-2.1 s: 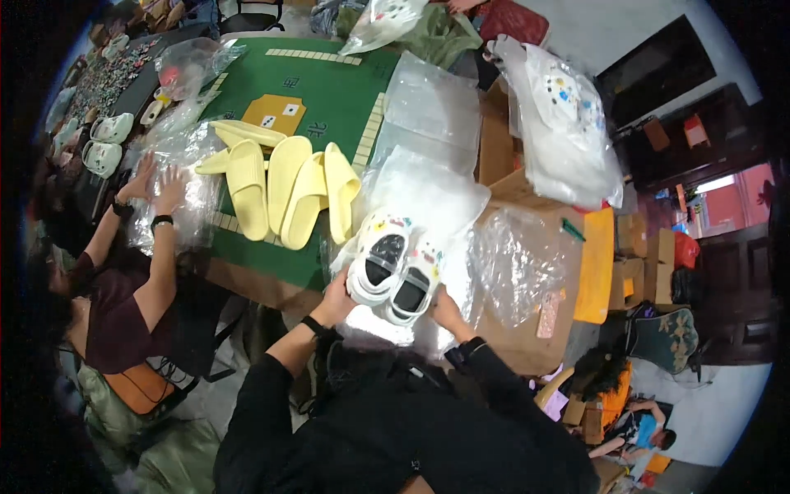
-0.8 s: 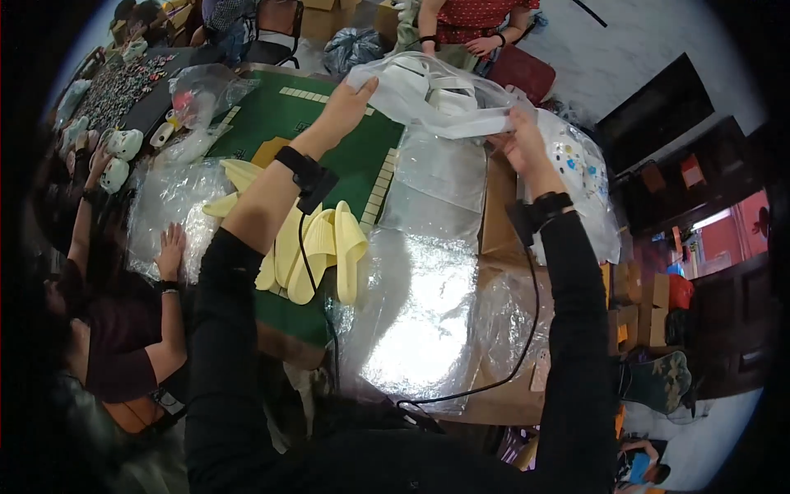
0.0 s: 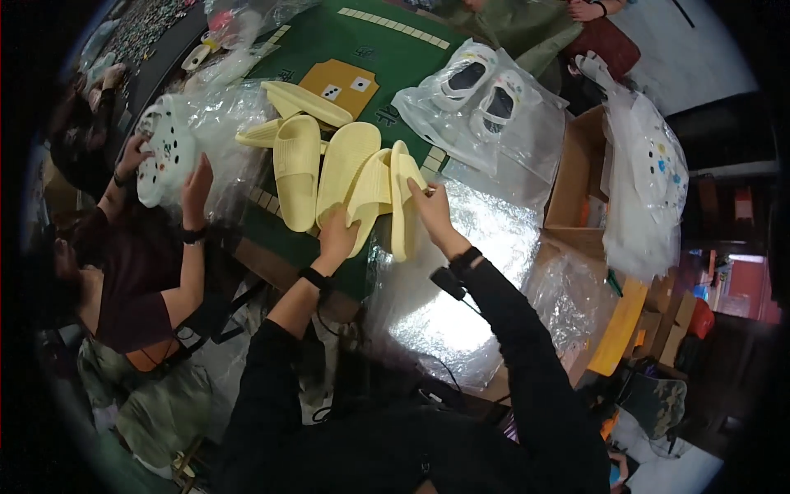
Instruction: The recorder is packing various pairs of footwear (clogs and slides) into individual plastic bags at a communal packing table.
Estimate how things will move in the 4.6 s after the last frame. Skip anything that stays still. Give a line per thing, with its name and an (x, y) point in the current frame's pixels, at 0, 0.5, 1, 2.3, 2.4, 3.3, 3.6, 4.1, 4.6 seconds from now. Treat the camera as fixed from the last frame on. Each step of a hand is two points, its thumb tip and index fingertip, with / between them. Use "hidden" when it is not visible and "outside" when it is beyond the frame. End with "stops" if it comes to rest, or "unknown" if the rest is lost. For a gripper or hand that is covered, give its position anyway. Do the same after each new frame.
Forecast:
pair of yellow slides: (386, 198) (454, 262) (472, 295) (462, 291) stops
crumpled clear plastic bag: (565, 294) (565, 294) (565, 294) (552, 332) (556, 287) (570, 66) (527, 82) (516, 116) (520, 109)
left hand: (358, 223)/(344, 206) (400, 273)/(401, 266) (433, 325)/(434, 305) (454, 299)/(443, 287) (453, 250)/(445, 242) (495, 34)/(484, 30) (460, 109)/(437, 86) (424, 171)/(423, 144) (425, 169)/(427, 145)
right hand: (404, 186)/(422, 184) (472, 252)/(485, 232) (454, 288)/(459, 281) (594, 271)/(599, 256) (599, 219)/(615, 194) (629, 104)/(657, 92) (562, 133)/(578, 119) (504, 146)/(523, 126) (525, 149)/(523, 136)

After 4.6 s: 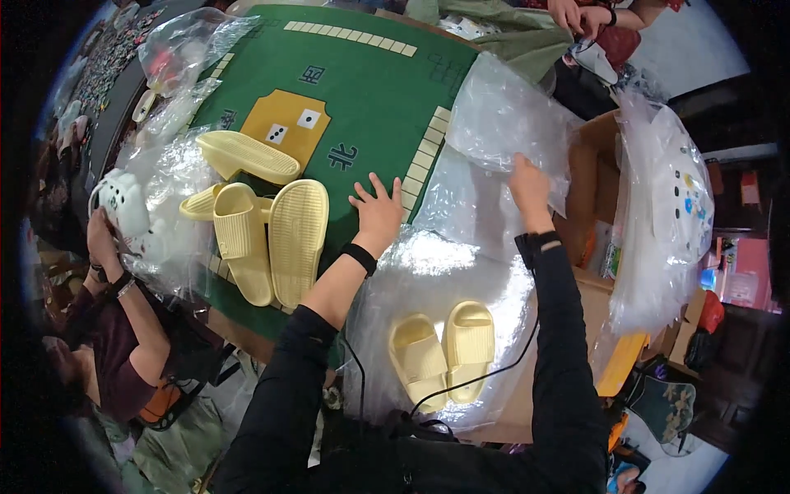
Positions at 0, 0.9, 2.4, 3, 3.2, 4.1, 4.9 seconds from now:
pair of yellow slides: (443, 356) (439, 354) (460, 449) (466, 442) (476, 443) (473, 431) (454, 420)
crumpled clear plastic bag: (509, 123) (508, 181) stops
clear plastic bag: hidden (438, 324) (433, 346) (433, 335) (433, 335) (439, 353) (433, 393)
left hand: (395, 209)/(395, 179) (406, 385)/(394, 383) (430, 401)/(441, 388) (436, 387)/(448, 373) (452, 377)/(465, 363) (431, 388)/(445, 379) (448, 434)/(458, 429)
right hand: (517, 172)/(514, 156) (432, 364)/(432, 354) (466, 450)/(460, 437) (477, 440)/(470, 433) (483, 442)/(478, 433) (472, 431)/(469, 420) (446, 420)/(449, 414)

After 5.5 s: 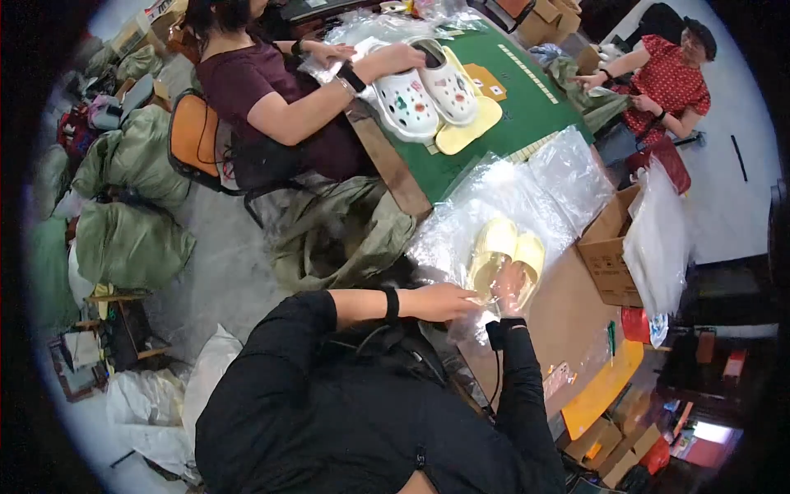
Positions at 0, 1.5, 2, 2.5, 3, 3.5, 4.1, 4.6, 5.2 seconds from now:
pair of yellow slides: (506, 262) (500, 280) (500, 280) (500, 280) (506, 273) (513, 279) (498, 270) stops
clear plastic bag: (494, 253) (499, 274) (499, 274) (499, 274) (498, 286) (508, 287) (493, 283) stops
pair of white clogs with charms: (426, 94) (513, 160) (570, 142) (569, 150) stops
green woven sack: (339, 235) (339, 235) (339, 235) (339, 235) (359, 237) (346, 234) (343, 239) (336, 241) (334, 225)
left hand: (463, 315)/(477, 309) (427, 264)/(436, 259) (417, 255)/(427, 248) (400, 265)/(407, 260) (343, 293)/(345, 286) (321, 295)/(322, 281) (321, 295)/(332, 293) (318, 304)/(333, 296) (335, 310)/(341, 302)
right hand: (492, 272)/(507, 258) (498, 187)/(501, 178) (558, 153)/(568, 144) (544, 216)/(536, 217) (501, 307)/(530, 301) (513, 318)/(523, 323) (535, 304)/(529, 302) (530, 298)/(530, 298) (492, 303)/(500, 303)

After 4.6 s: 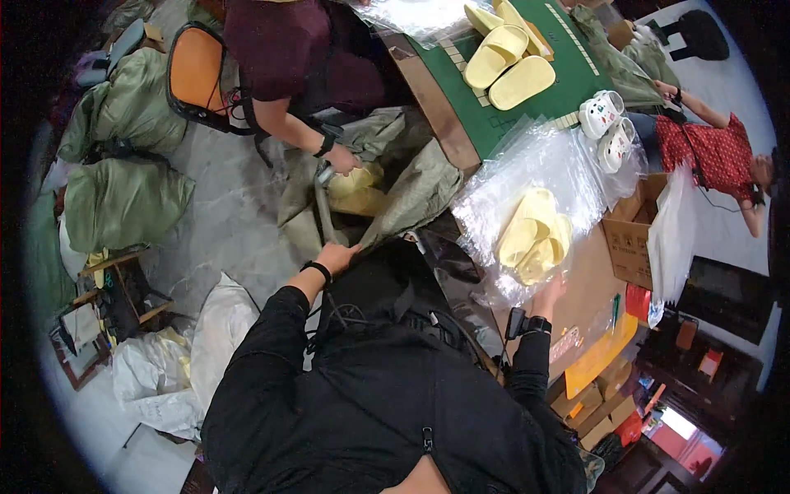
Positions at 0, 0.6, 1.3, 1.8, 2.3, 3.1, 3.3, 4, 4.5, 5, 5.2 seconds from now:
pair of yellow slides: (535, 236) (534, 232) (533, 222) (507, 209) (464, 224) (377, 185) (373, 195) hidden hidden hidden hidden
clear plastic bag: (528, 247) (528, 243) (530, 235) (506, 224) (463, 236) (376, 198) (370, 214) hidden hidden hidden hidden
green woven sack: (368, 188) (367, 171) (375, 198) (370, 193) (372, 192) (320, 194) (351, 185) (380, 192) (416, 172) stops
left hand: (344, 254)/(359, 245) (363, 261)/(368, 252) (366, 260)/(380, 249) (370, 254)/(385, 246) (367, 232)/(362, 223) (285, 222)/(289, 223) (286, 232)/(291, 233) (328, 232)/(318, 230) (487, 121)/(483, 95) (501, 110)/(514, 79) (501, 101)/(509, 73)
right hand: (560, 267)/(558, 265) (521, 264)/(526, 264) (561, 263)/(554, 255) (545, 244)/(536, 237) (507, 252)/(498, 245) (415, 203)/(408, 200) (383, 207)/(381, 199) (393, 233)/(397, 224) (481, 231)/(478, 226) (493, 258)/(489, 253) (494, 257)/(489, 252)

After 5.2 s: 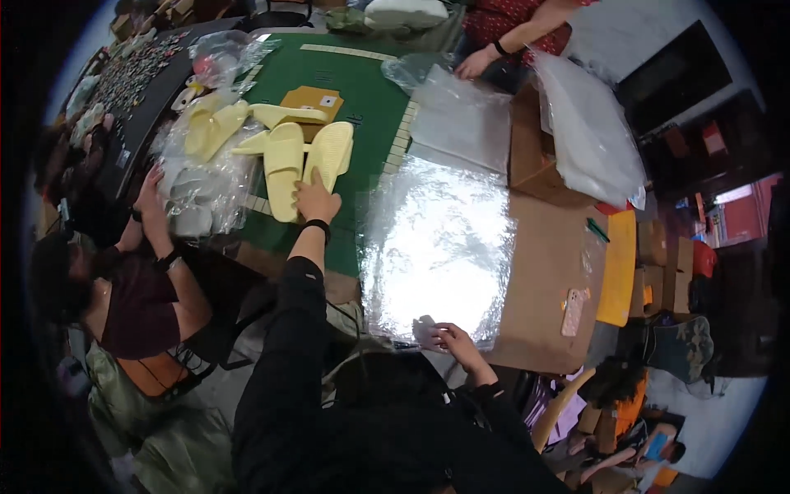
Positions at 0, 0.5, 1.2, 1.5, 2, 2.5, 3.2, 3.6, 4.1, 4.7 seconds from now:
pair of yellow slides: (305, 163) (307, 169) (448, 245) (473, 269) (484, 267) (484, 262) (482, 256) (477, 266) (473, 366) (497, 336)
clear plastic bag: (441, 257) (441, 257) (441, 257) (441, 257) (441, 257) (441, 257) (441, 257) (441, 257) (443, 265) (453, 268)
left hand: (331, 198)/(314, 168) (290, 198)/(287, 181) (395, 295)/(399, 270) (418, 325)/(428, 308) (413, 331)/(430, 311) (411, 330)/(425, 312) (411, 329)/(426, 311) (414, 326)/(432, 312) (422, 313)/(428, 300) (452, 308)/(462, 282)
right hand: (438, 331)/(433, 327) (422, 300)/(417, 295) (452, 264)/(446, 242) (484, 268)/(478, 257) (509, 269)/(491, 264) (480, 260)/(471, 251) (495, 253)/(493, 243) (464, 275)/(467, 260) (486, 366)/(475, 355) (489, 342)/(490, 334)

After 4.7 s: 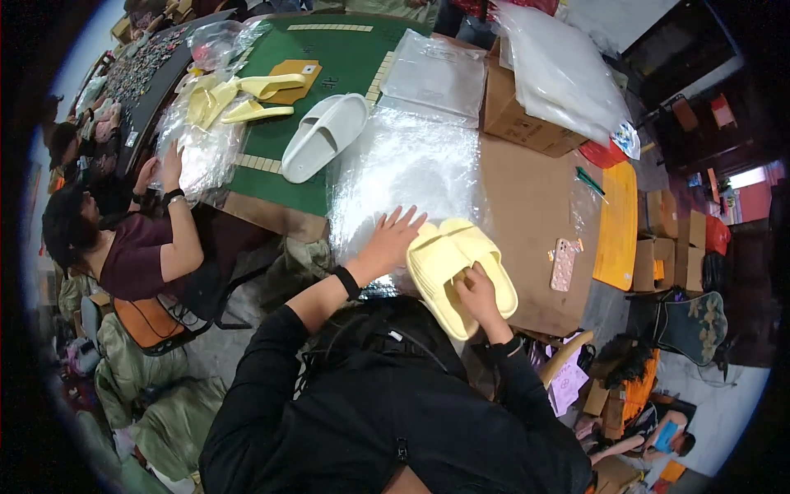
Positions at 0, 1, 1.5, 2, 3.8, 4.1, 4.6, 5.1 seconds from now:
green woven sack: (296, 272) (296, 272) (303, 308) (300, 304) (298, 268) (298, 268) (298, 268) hidden
pair of yellow slides: (459, 272) (404, 215) (284, 227) (294, 287) hidden hidden hidden hidden
clear plastic bag: (407, 198) (373, 234) (218, 272) (247, 303) hidden hidden hidden hidden
pair of light grey slides: (323, 136) (323, 136) (323, 136) (323, 136) (323, 136) (323, 136) (323, 130) (402, 183)
left hand: (414, 244)/(423, 217) (413, 266)/(418, 242) (340, 322)/(329, 313) (332, 341)/(325, 342) (275, 151)/(266, 138) (271, 133)/(268, 120) (319, 155)/(319, 154) (380, 211)/(379, 204)
right hand: (456, 283)/(459, 276) (442, 217)/(440, 203) (333, 285)/(306, 280) (306, 318)/(294, 310) (421, 281)/(421, 278) (436, 304)/(437, 301) (428, 291)/(427, 285) (399, 227)/(407, 219)

